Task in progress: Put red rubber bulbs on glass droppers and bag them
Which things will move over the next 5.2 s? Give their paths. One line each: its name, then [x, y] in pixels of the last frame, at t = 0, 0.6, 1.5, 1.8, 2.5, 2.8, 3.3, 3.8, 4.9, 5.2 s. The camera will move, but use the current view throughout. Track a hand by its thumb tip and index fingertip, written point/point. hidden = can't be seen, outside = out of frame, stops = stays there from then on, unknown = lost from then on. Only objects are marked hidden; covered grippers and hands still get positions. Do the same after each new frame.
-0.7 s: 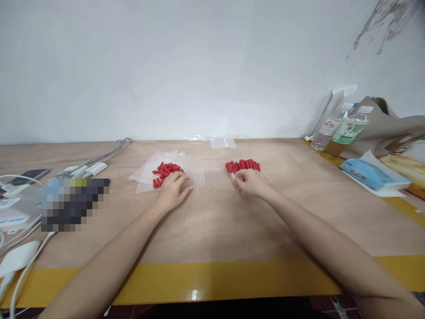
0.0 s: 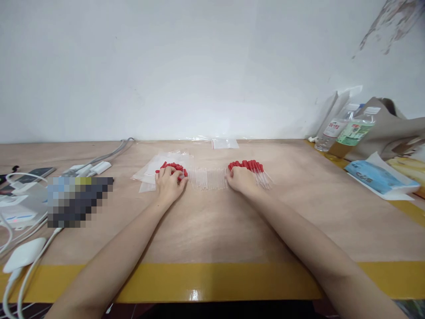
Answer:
red rubber bulb: hidden [197, 176] [210, 191] [213, 191] [213, 199] [212, 201] [214, 203] [242, 158] hidden hidden
clear glass dropper tube: [225, 175] [226, 169] [225, 193] [225, 192] [226, 199] [225, 200] [224, 203] [248, 169] hidden hidden
left hand: [186, 177]/[183, 175] [194, 180]/[196, 177] [215, 195]/[215, 195] [214, 193]/[214, 194] [218, 202]/[219, 203] [219, 204]/[218, 203] [219, 204]/[219, 202] [211, 197]/[212, 194] [183, 177]/[183, 175] [179, 178]/[179, 178]
right hand: [228, 174]/[233, 176] [229, 175]/[230, 176] [233, 196]/[225, 194] [233, 196]/[225, 193] [232, 199]/[227, 200] [230, 201]/[229, 203] [226, 200]/[227, 210] [245, 169]/[248, 178] [226, 178]/[226, 177] [232, 172]/[233, 171]

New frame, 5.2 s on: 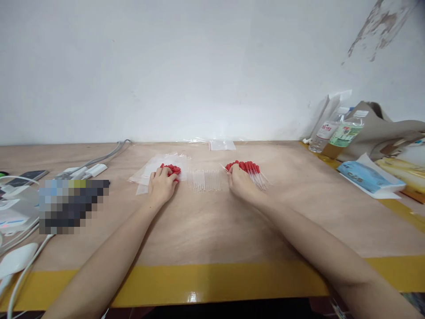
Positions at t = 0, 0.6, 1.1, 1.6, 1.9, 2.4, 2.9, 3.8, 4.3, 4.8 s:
red rubber bulb: [175, 181] [209, 192] [209, 192] [212, 202] [210, 204] [212, 198] [233, 163] hidden hidden hidden
clear glass dropper tube: [226, 170] [224, 190] [222, 194] [223, 200] [222, 202] [222, 200] [238, 172] hidden hidden hidden
red rubber bulb: hidden hidden hidden hidden hidden hidden hidden hidden [172, 179] [209, 199]
left hand: [176, 180]/[177, 180] [213, 196]/[211, 194] [214, 196]/[213, 194] [215, 203]/[217, 204] [217, 205]/[216, 205] [215, 202]/[216, 195] [176, 184]/[171, 184] [172, 184]/[169, 185] [175, 181]/[174, 181] [211, 199]/[213, 200]
right hand: [230, 173]/[230, 173] [232, 193]/[225, 189] [227, 198]/[224, 196] [228, 200]/[224, 199] [227, 200]/[225, 202] [227, 199]/[228, 203] [237, 168]/[239, 174] [218, 178]/[221, 180] [218, 173]/[220, 176] [234, 191]/[231, 190]

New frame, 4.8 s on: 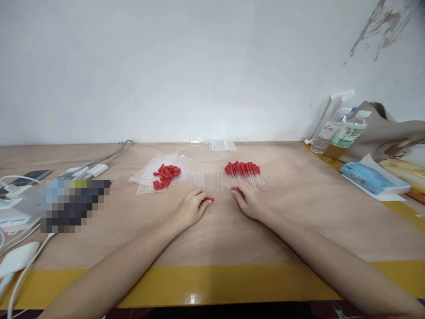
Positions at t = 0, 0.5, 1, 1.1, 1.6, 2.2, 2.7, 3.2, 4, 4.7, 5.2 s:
red rubber bulb: [209, 199] [208, 195] [209, 203] [209, 204] [210, 205] [224, 176] [229, 167] hidden hidden hidden hidden
clear glass dropper tube: [229, 188] [221, 198] [222, 202] [221, 203] [220, 205] [231, 186] [233, 177] hidden hidden hidden hidden
red rubber bulb: hidden hidden hidden hidden hidden hidden hidden [165, 180] [205, 199] [207, 194] [208, 202]
clear glass dropper tube: hidden hidden hidden hidden hidden hidden hidden hidden [222, 191] [220, 197] [221, 202]
left hand: [211, 200]/[213, 200] [212, 199]/[213, 198] [214, 204]/[215, 205] [214, 205]/[216, 205] [215, 208]/[216, 207] [197, 192]/[194, 182] [173, 187]/[169, 186] [168, 185]/[166, 184] [207, 200]/[211, 199] [212, 198]/[212, 196] [214, 204]/[214, 205]
right hand: [234, 192]/[231, 191] [225, 203]/[222, 202] [227, 201]/[223, 202] [227, 202]/[223, 203] [222, 204]/[222, 210] [232, 186]/[229, 189] [233, 172]/[237, 176] [223, 179]/[225, 182] [229, 196]/[223, 195] [224, 202]/[223, 203] [226, 203]/[223, 205]

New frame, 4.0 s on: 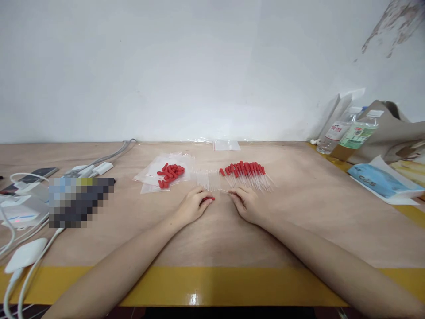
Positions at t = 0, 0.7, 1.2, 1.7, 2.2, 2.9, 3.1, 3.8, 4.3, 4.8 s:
red rubber bulb: [209, 198] [211, 194] [212, 202] [212, 205] [224, 176] [227, 165] stops
clear glass dropper tube: [226, 191] [224, 198] [225, 203] [223, 206] [233, 182] hidden hidden hidden hidden hidden
red rubber bulb: hidden hidden hidden hidden hidden hidden [168, 178] [200, 186] [212, 195] [211, 196]
clear glass dropper tube: hidden hidden hidden hidden hidden hidden hidden [220, 172] [225, 197] [224, 199]
left hand: [211, 200]/[214, 199] [216, 198]/[215, 196] [218, 205]/[218, 205] [218, 208]/[219, 207] [199, 190]/[195, 181] [173, 181]/[170, 179] [171, 181]/[169, 180] [200, 188]/[202, 187] [215, 199]/[215, 197] [216, 201]/[215, 198]
right hand: [233, 196]/[227, 195] [228, 202]/[227, 203] [230, 204]/[227, 205] [226, 204]/[226, 211] [234, 180]/[235, 188] [225, 171]/[229, 174] [219, 178]/[222, 178] [224, 176]/[223, 175] [232, 200]/[226, 198] [231, 202]/[225, 200]

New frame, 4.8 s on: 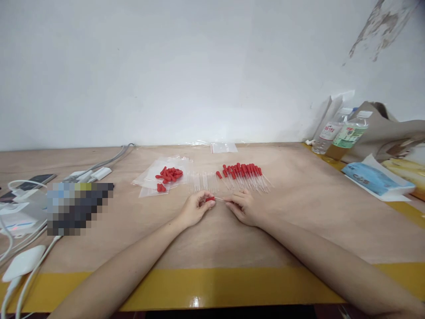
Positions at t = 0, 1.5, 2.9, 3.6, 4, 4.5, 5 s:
red rubber bulb: [210, 198] [226, 173] hidden hidden hidden hidden hidden
clear glass dropper tube: [222, 200] [232, 181] hidden hidden hidden hidden hidden
red rubber bulb: hidden hidden hidden [211, 196] [210, 196] [212, 207] [212, 209]
clear glass dropper tube: hidden hidden [220, 176] [226, 196] [223, 200] [226, 206] [223, 208]
left hand: [215, 203]/[214, 200] [181, 188]/[174, 183] [164, 187]/[167, 178] [216, 201]/[215, 198] [215, 200]/[214, 198] [218, 209]/[219, 208] [218, 211]/[220, 209]
right hand: [229, 204]/[223, 202] [232, 183]/[233, 190] [221, 176]/[222, 178] [232, 201]/[227, 198] [230, 204]/[224, 201] [233, 204]/[228, 205] [228, 206]/[228, 215]

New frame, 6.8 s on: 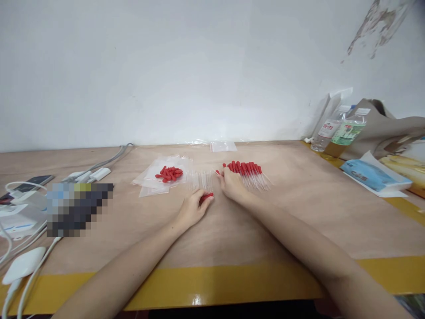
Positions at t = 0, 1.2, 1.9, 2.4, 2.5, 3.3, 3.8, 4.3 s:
red rubber bulb: [207, 197] [212, 200] [213, 208] [224, 178] [234, 169] [233, 166] hidden hidden
clear glass dropper tube: [218, 175] [225, 201] [223, 207] [234, 187] [241, 178] [237, 174] hidden hidden
left hand: [212, 197]/[212, 197] [215, 201]/[217, 201] [219, 210]/[219, 210] [201, 192]/[199, 183] [188, 184]/[186, 177] [175, 179]/[172, 172] [171, 178]/[171, 176] [171, 176]/[170, 172]
right hand: [220, 176]/[221, 175] [229, 202]/[224, 202] [227, 204]/[227, 208] [235, 187]/[235, 192] [240, 176]/[242, 181] [236, 171]/[239, 178] [227, 172]/[230, 177] [211, 179]/[213, 180]

